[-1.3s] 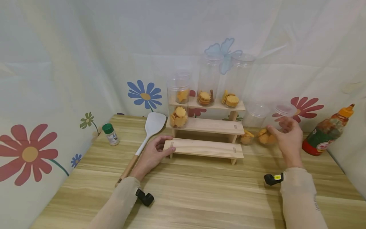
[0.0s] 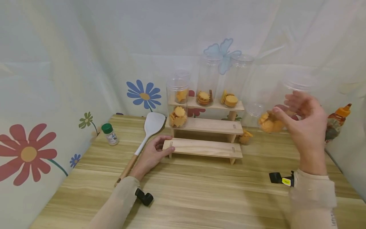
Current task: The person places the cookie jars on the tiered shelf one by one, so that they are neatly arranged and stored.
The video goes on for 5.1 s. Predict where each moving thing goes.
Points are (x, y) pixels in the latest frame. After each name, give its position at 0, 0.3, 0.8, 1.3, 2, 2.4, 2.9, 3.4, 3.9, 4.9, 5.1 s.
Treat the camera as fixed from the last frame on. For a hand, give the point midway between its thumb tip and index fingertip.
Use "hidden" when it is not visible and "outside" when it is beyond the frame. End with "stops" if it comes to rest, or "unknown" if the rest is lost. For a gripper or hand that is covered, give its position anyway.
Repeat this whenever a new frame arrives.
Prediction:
clear plastic cookie jar: (285, 104) (275, 102) (248, 106) (217, 107) (204, 106) stops
right hand: (276, 102) (265, 102) (239, 107) (211, 104) (200, 105) (200, 107) (209, 106) (243, 106) (257, 108) (246, 121) (244, 122)

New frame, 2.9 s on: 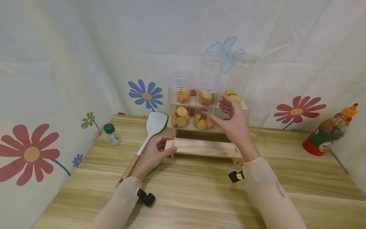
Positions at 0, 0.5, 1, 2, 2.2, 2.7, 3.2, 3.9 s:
clear plastic cookie jar: (254, 123) (254, 123) (254, 123) (254, 124) (254, 124) (260, 122) (272, 112) (254, 107)
right hand: (211, 106) (246, 106) (260, 108) (248, 121) (247, 122) (254, 119) (265, 109) (244, 108)

